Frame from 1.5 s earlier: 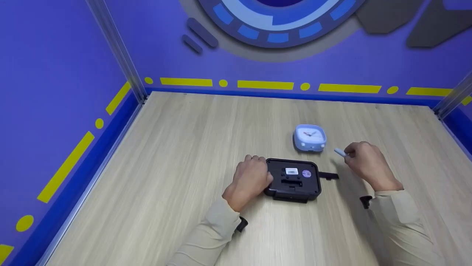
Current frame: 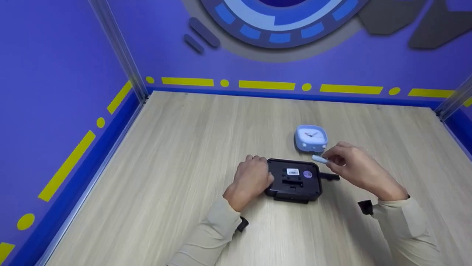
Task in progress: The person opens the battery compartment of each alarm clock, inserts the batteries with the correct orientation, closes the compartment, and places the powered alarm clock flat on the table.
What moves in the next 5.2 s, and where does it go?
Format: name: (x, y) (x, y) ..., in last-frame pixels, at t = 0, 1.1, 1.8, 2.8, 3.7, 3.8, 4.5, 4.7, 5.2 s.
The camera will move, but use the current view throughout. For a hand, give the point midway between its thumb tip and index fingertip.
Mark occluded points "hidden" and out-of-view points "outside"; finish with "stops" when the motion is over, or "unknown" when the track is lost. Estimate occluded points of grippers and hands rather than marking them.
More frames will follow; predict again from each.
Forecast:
light blue battery: (320, 159) (310, 170) (301, 178) (297, 182) (295, 184) (295, 184) (291, 183) stops
right hand: (327, 165) (318, 173) (309, 181) (305, 185) stops

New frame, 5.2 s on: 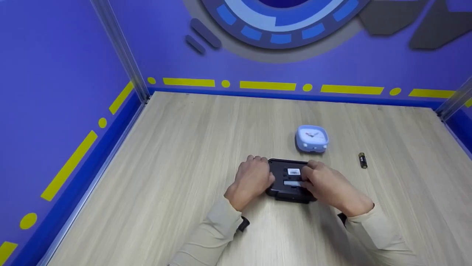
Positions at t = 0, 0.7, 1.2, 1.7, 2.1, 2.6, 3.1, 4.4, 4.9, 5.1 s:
right hand: (306, 186) (307, 180) (308, 181) (307, 182) (307, 182) (307, 182) (312, 176) (326, 174) (333, 174) (332, 178)

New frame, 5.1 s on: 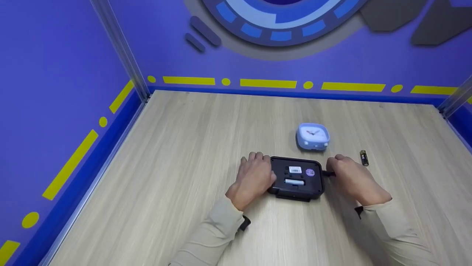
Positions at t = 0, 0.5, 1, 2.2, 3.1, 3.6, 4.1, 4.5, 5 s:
black battery cover: (329, 174) (328, 174) (327, 173) (310, 174) (291, 180) stops
right hand: (333, 176) (334, 178) (334, 178) (319, 178) (302, 187) (299, 187) (298, 186) stops

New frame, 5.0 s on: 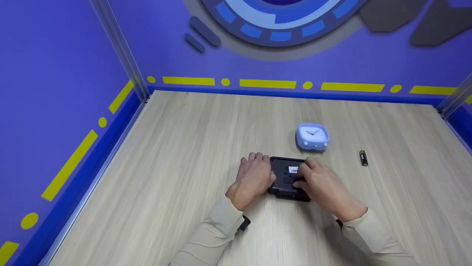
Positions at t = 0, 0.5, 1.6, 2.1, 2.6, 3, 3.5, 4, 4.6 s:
right hand: (300, 183) (302, 178) (299, 179) (299, 179) (300, 180) (300, 180) (317, 166) (324, 176) (322, 177)

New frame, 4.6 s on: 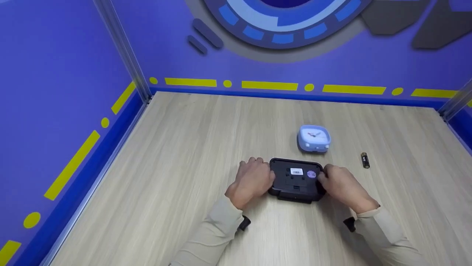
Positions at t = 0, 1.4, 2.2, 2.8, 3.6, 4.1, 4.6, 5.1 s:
black rectangular alarm clock: (296, 180) (299, 175) (300, 173) (298, 170) (298, 170) (296, 170) (299, 171) (302, 172)
left hand: (270, 176) (277, 173) (280, 165) (282, 164) (287, 164) (290, 164) stops
right hand: (323, 179) (326, 174) (314, 181) (309, 178) (308, 175) (306, 174) (310, 170) (314, 164)

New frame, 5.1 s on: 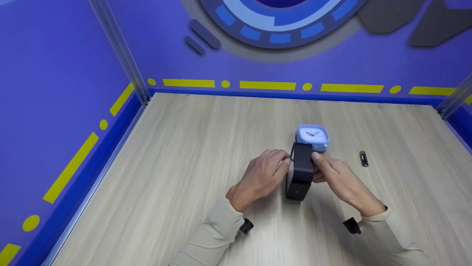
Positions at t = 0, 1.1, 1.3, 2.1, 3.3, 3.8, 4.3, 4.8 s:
left hand: (291, 164) (289, 181) (288, 181) (287, 184) (280, 176) (280, 173) (276, 171) (273, 169)
right hand: (312, 163) (321, 160) (323, 160) (330, 157) (338, 176) (335, 176) (326, 178) (323, 181)

